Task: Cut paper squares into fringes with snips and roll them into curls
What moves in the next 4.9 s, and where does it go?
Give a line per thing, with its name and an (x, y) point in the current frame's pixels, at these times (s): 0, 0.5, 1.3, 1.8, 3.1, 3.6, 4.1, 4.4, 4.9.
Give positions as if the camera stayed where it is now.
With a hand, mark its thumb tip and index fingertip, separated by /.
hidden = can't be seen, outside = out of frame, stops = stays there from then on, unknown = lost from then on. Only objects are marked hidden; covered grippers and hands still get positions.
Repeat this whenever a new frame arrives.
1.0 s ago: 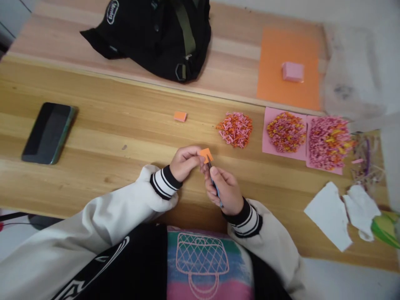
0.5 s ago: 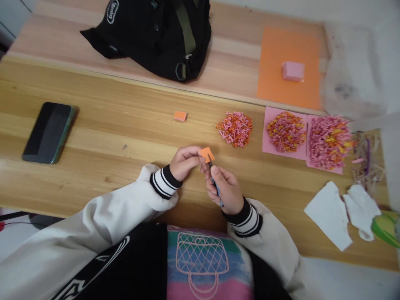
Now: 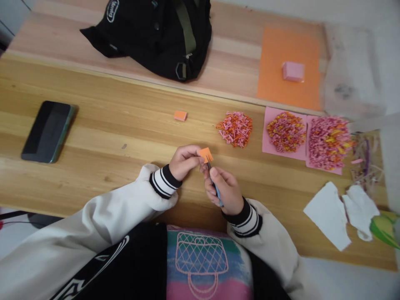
small orange paper piece: (206, 154) (207, 155) (205, 153) (207, 155) (208, 155) (209, 155) (204, 151) (211, 160) (214, 165)
blue-handled thread snips: (214, 182) (214, 181) (214, 182) (214, 182) (215, 182) (214, 182) (217, 178) (226, 172) (225, 176)
left hand: (209, 160)/(205, 164) (210, 160)/(205, 165) (209, 159)/(204, 162) (210, 161)/(204, 165) (210, 161)/(204, 165) (210, 161)/(204, 166) (208, 156)/(203, 161) (214, 166)/(207, 171) (216, 169)/(216, 163)
right hand: (211, 168)/(205, 178) (212, 166)/(207, 179) (211, 168)/(205, 179) (211, 167)/(206, 179) (212, 168)/(206, 180) (211, 168)/(207, 180) (218, 163)/(207, 175) (216, 163)/(216, 169) (214, 167)/(216, 174)

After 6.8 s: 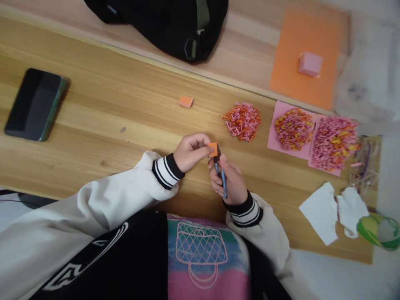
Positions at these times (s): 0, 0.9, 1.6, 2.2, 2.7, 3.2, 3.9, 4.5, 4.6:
blue-handled thread snips: (221, 172) (222, 172) (222, 172) (221, 172) (222, 171) (222, 171) (223, 170) (218, 156) (217, 157)
left hand: (222, 151)/(210, 154) (221, 148)/(210, 153) (220, 149)/(209, 153) (219, 149)/(209, 153) (218, 144)/(208, 149) (220, 148)/(207, 152) (217, 145)/(209, 150) (210, 142)/(211, 141) (210, 143)/(211, 143)
right hand: (221, 153)/(210, 167) (222, 153)/(210, 167) (221, 152)/(210, 167) (221, 153)/(211, 168) (223, 153)/(210, 166) (222, 152)/(210, 166) (225, 152)/(211, 166) (218, 163)/(219, 152) (213, 163)/(216, 155)

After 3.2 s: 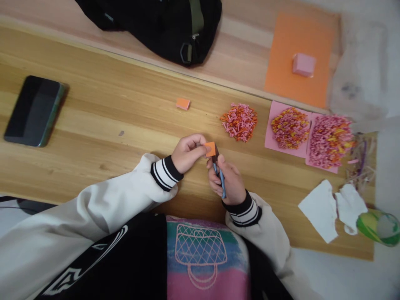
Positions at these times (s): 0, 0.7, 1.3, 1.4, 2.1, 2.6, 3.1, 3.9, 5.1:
small orange paper piece: (210, 149) (210, 146) (210, 143) (211, 144) (215, 162) (219, 161) (218, 167) (218, 171) (216, 162)
blue-handled thread snips: (220, 172) (221, 170) (217, 157) (215, 158) hidden hidden (217, 157) stops
left hand: (217, 148)/(205, 153) (214, 146)/(206, 151) (207, 143)/(208, 142) (207, 144)/(208, 144) (215, 149)/(207, 164) (213, 151)/(210, 168) (216, 158)/(210, 175) (215, 158)/(208, 179) (218, 159)/(218, 157)
right hand: (219, 152)/(208, 167) (222, 152)/(209, 166) (216, 164)/(217, 152) (211, 164)/(214, 156) (219, 162)/(218, 169) (221, 161)/(219, 174) (223, 163)/(223, 182) (222, 167)/(224, 185) (220, 164)/(218, 175)

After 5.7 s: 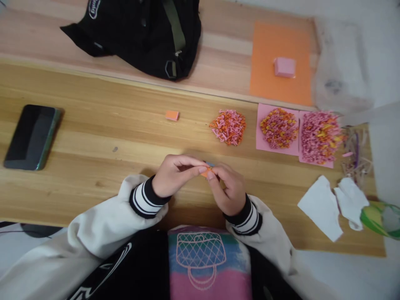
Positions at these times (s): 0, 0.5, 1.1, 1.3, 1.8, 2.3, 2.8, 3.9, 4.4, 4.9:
small orange paper piece: (206, 172) (206, 171) (208, 169) (208, 169) (207, 169) (205, 169) (208, 164) (211, 166) (209, 167) (207, 168)
left hand: (207, 171)/(209, 168) (209, 169)/(209, 169) (206, 169)/(209, 165) (207, 170)/(208, 165) (207, 171)/(206, 168) (209, 172)/(202, 171) (211, 175)/(208, 168) (201, 159)/(205, 170) (200, 161)/(202, 181) (199, 161)/(202, 179)
right hand: (210, 173)/(208, 182) (210, 173)/(208, 180) (211, 172)/(206, 175) (211, 173)/(206, 174) (208, 174)/(202, 173) (207, 173)/(201, 174) (211, 169)/(209, 173) (215, 168)/(216, 174) (213, 168)/(213, 177) (209, 169)/(210, 179)

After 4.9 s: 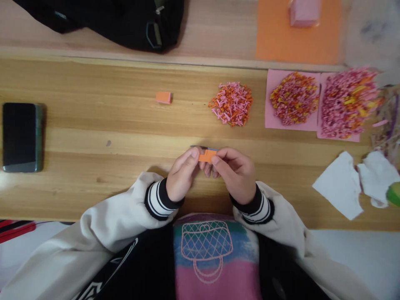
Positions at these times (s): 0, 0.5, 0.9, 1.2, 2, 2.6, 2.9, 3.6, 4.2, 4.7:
left hand: (198, 148)/(203, 168) (199, 150)/(203, 170) (200, 151)/(203, 170) (200, 152)/(201, 171) (200, 153)/(202, 172) (201, 154)/(202, 173) (201, 155)/(203, 174) (204, 157)/(203, 174) (201, 154)/(200, 174) (199, 154)/(199, 174)
right hand: (211, 156)/(212, 168) (210, 157)/(213, 168) (207, 158)/(211, 168) (203, 161)/(211, 170) (205, 163)/(212, 172) (205, 164)/(211, 172) (204, 164)/(209, 171) (203, 165)/(211, 170) (210, 161)/(210, 173) (210, 160)/(213, 174)

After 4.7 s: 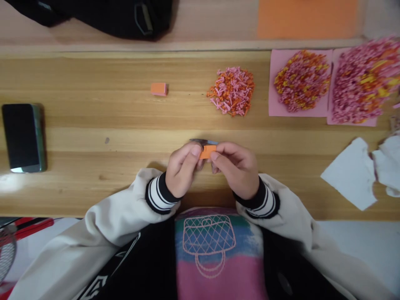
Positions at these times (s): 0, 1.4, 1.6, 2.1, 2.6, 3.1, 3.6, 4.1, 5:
left hand: (197, 147)/(199, 167) (202, 152)/(200, 169) (203, 154)/(200, 168) (201, 154)/(203, 170) (206, 154)/(203, 171) (205, 154)/(200, 172) (204, 154)/(201, 172) (199, 156)/(204, 173) (199, 158)/(205, 174)

